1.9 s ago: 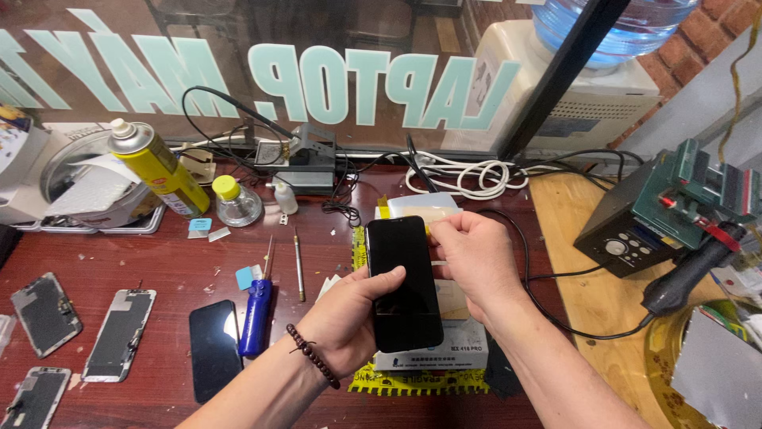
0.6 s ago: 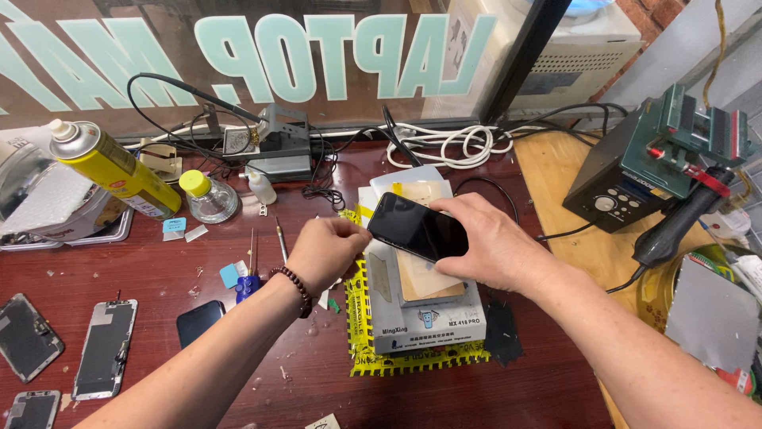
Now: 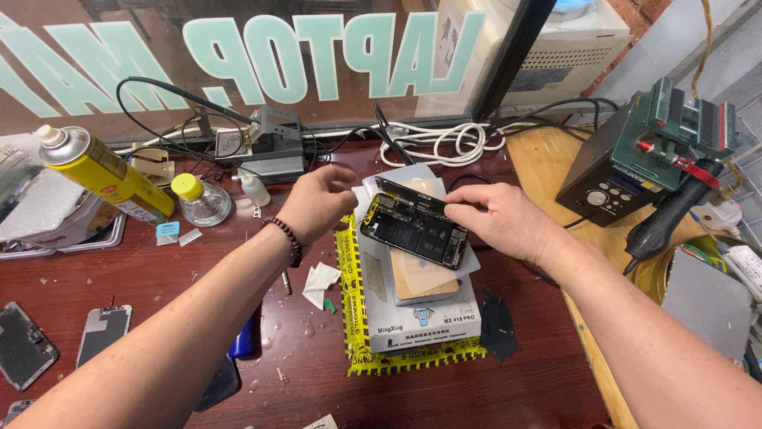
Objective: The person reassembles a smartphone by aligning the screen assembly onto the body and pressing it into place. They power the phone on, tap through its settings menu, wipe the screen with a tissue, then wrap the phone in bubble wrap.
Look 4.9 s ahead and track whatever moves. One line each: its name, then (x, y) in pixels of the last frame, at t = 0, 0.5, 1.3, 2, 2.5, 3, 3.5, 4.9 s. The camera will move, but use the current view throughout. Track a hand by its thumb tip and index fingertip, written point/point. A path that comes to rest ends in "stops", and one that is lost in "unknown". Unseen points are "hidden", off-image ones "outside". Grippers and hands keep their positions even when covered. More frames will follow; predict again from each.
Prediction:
phone screen with yellow tab: (414, 199) (418, 195) (419, 194) (420, 193) (420, 194) (419, 201) (432, 201) (431, 198)
left hand: (354, 198)/(356, 178) (354, 181)/(355, 213) (372, 209)/(377, 200) (370, 224)/(378, 198) (366, 230)/(370, 199) (370, 256)/(359, 218) (390, 193)/(395, 195) (392, 182)/(399, 197)
right hand: (449, 213)/(444, 208) (454, 205)/(448, 204) (456, 201)/(452, 204) (457, 198)/(453, 201) (455, 201)/(452, 204) (455, 202)/(452, 196) (501, 185)/(503, 167) (434, 241)/(433, 241)

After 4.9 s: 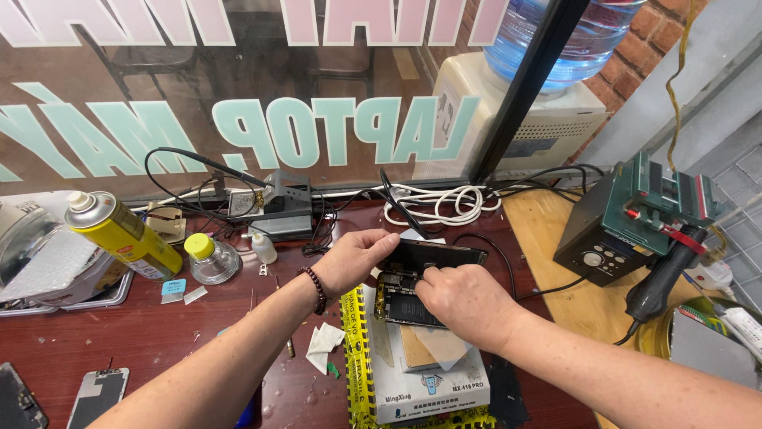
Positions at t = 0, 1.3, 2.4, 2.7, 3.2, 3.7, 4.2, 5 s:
phone screen with yellow tab: (433, 255) (419, 249) (410, 246) (428, 244) (415, 239) stops
left hand: (395, 239)/(401, 253) (406, 227)/(410, 242) (406, 226)/(411, 240) (402, 224)/(409, 239) stops
right hand: (437, 299)/(436, 299) (424, 283)/(425, 278) (420, 282)/(428, 279) (420, 283)/(429, 282) (424, 273)/(422, 267) (424, 279)/(425, 271) (423, 279)/(431, 276) (422, 273)/(424, 270)

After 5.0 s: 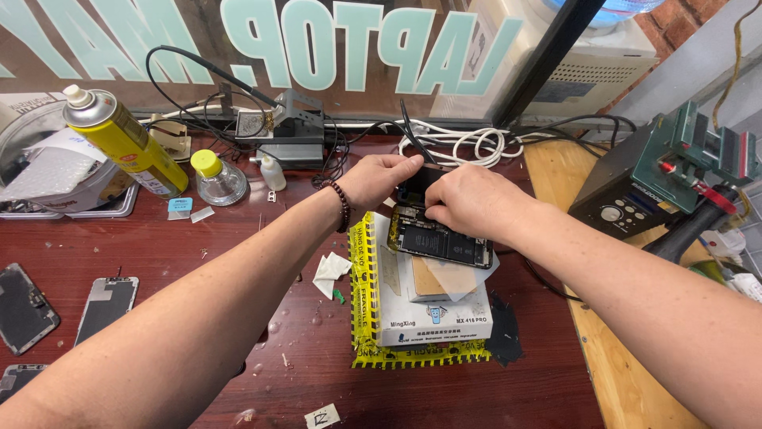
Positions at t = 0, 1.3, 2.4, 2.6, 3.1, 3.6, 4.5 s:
phone screen with yellow tab: (423, 182) (438, 180) (297, 268) (264, 251) (216, 230) (219, 233) (179, 247)
left hand: (420, 159)/(423, 178) (421, 160)/(425, 180) (259, 252)/(280, 244) (181, 266)/(237, 271) (133, 360)/(129, 352) (38, 380)/(36, 376) (111, 306)/(112, 303)
right hand: (432, 215)/(434, 213) (430, 218)/(442, 220) (344, 255)/(336, 252) (319, 251)/(315, 246) (266, 231)/(264, 222) (270, 236)/(273, 229) (236, 250)/(238, 252)

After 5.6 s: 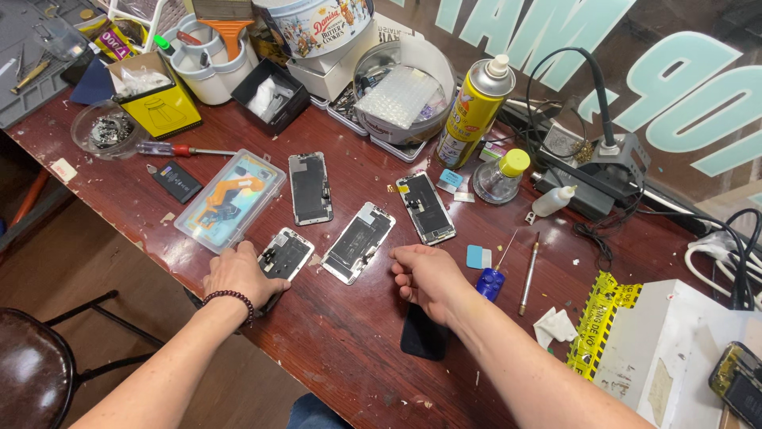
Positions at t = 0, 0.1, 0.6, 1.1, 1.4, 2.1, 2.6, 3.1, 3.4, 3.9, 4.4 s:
phone screen assembly with black back: (280, 265) (281, 267) (283, 285) (373, 276) (409, 286) (541, 319) (702, 415) outside outside outside outside
left hand: (289, 288)/(251, 259) (287, 286)/(254, 266) (271, 280)/(264, 280) (357, 270)/(349, 268) (396, 267)/(380, 276) (481, 266)/(476, 278) (555, 295)/(544, 307) (689, 309)/(705, 293) (663, 317)/(666, 313) (660, 285)/(674, 285) (659, 294)/(679, 290)
right hand: (395, 253)/(394, 257) (392, 255)/(392, 259) (376, 268)/(373, 274) (387, 277)/(378, 271) (418, 286)/(408, 280) (523, 307)/(506, 297) (598, 358)/(589, 325) outside outside outside (733, 395)/outside

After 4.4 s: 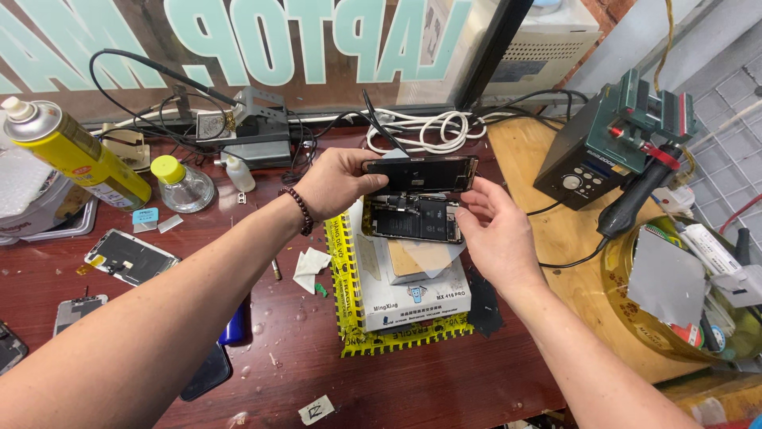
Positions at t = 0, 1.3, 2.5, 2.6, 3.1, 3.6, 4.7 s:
right hand: (458, 211)/(470, 179) (432, 229)/(429, 204) (421, 217)/(407, 208) (420, 217)/(407, 210) (412, 226)/(410, 224) (425, 223)/(415, 208) (427, 208)/(413, 195)

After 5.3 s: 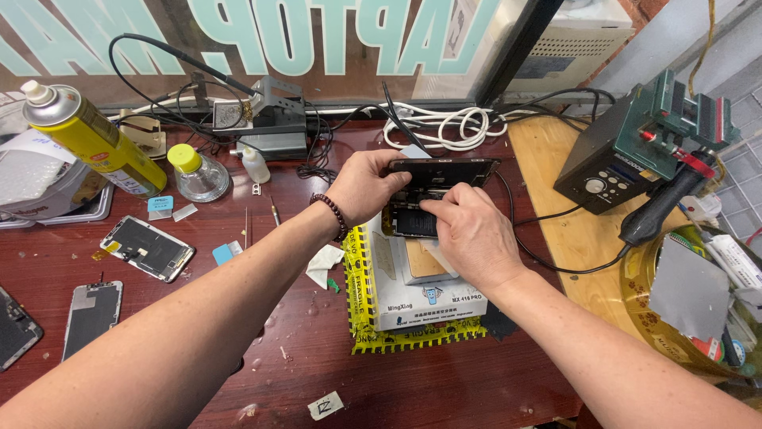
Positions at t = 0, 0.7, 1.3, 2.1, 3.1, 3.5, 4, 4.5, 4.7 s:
left hand: (408, 177)/(413, 174) (409, 178)/(414, 174) (408, 179)/(414, 174) (417, 206)/(409, 177) (413, 200)/(408, 176) (414, 200)/(409, 178) (401, 185)/(414, 169) (390, 178)/(407, 166) (395, 181)/(413, 170)
right hand: (441, 215)/(425, 208) (436, 220)/(423, 211) (448, 217)/(438, 203) (471, 184)/(469, 186) (430, 215)/(428, 216) (429, 218)/(426, 217) (469, 215)/(467, 208) (423, 210)/(423, 191) (426, 209)/(423, 190)

